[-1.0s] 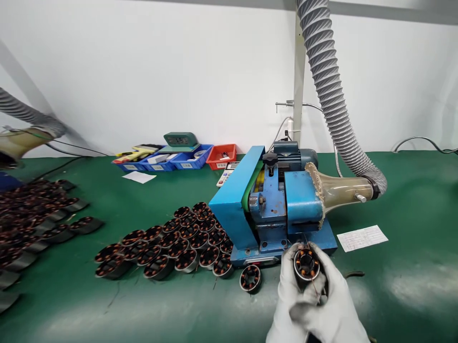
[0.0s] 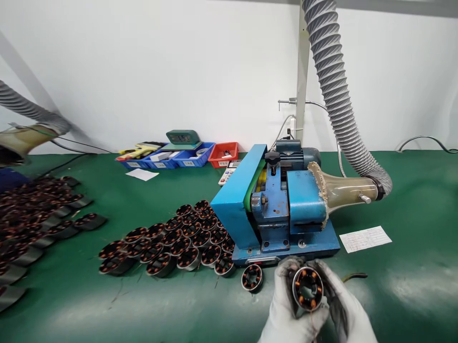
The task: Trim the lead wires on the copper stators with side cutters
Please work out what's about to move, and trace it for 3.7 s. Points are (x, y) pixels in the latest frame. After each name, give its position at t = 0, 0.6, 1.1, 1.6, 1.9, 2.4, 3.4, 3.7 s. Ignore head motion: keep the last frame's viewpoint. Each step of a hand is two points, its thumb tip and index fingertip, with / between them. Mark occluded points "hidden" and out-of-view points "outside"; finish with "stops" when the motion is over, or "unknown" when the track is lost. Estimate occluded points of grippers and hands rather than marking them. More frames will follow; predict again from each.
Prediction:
copper-wound ring stator: (308, 288) (309, 341) outside outside outside outside outside outside
right hand: (314, 309)/(315, 264) (324, 309)/(312, 299) (333, 319)/(328, 342) (328, 313)/(327, 331) (341, 335)/outside outside outside/(309, 337) outside

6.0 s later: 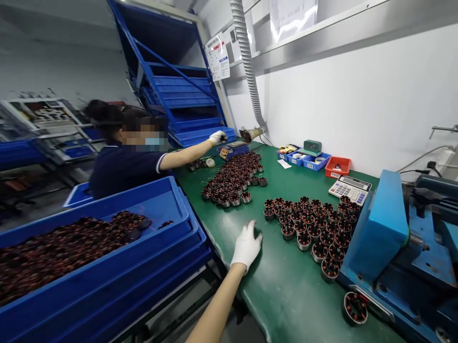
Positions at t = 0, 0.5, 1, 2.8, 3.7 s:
copper-wound ring stator: (270, 213) (261, 213) outside outside outside
left hand: (262, 229)/(258, 220) (271, 220)/(269, 211) outside outside outside

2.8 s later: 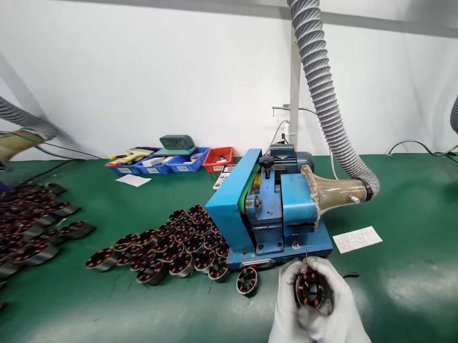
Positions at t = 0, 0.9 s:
copper-wound ring stator: (311, 289) (309, 257)
left hand: (306, 291)/(301, 272) (305, 264)/(304, 250)
right hand: (300, 298)/(304, 266) (297, 259)/(301, 247)

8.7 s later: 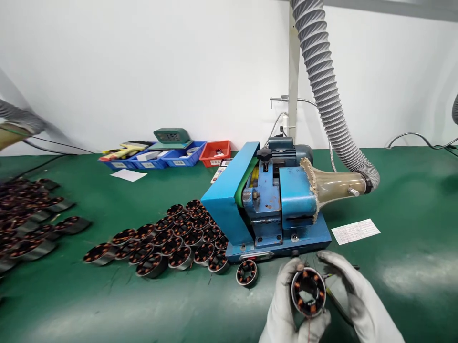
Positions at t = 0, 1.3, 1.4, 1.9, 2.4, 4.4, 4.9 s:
copper-wound ring stator: hidden (300, 251) (300, 244) (300, 232) (303, 290) (231, 335) hidden
copper-wound ring stator: (152, 266) (152, 266) (152, 266) (152, 266) (152, 266) (152, 266) (129, 291)
right hand: (321, 291)/(316, 258) (295, 259)/(303, 240) (294, 252)/(301, 235) (296, 238)/(299, 227) (329, 239)/(325, 236) unknown

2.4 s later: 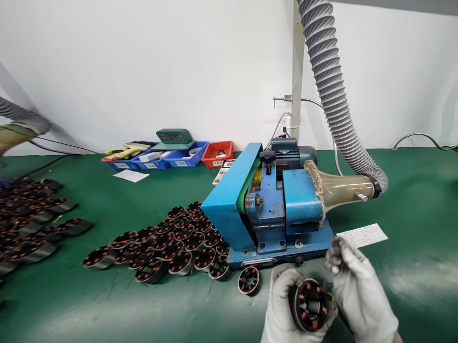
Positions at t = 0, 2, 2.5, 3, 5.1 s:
copper-wound ring stator: (310, 305) outside hidden hidden hidden
copper-wound ring stator: (152, 271) (152, 271) (129, 297) (250, 341) (306, 254)
left hand: (320, 302)/(298, 272) outside/(228, 332) (134, 302)/(125, 288) outside/(251, 342) (302, 257)/(298, 243)

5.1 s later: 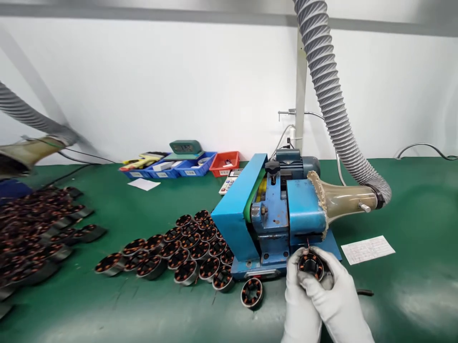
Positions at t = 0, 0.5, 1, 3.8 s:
copper-wound ring stator: (310, 265) (312, 249) (323, 315) outside
left hand: (306, 268)/(302, 254) (317, 258)/(307, 245) (328, 340)/(318, 288) unknown
right hand: (300, 274)/(306, 254) (306, 254)/(306, 246) (324, 303)/(325, 299) (315, 329)/(320, 331)

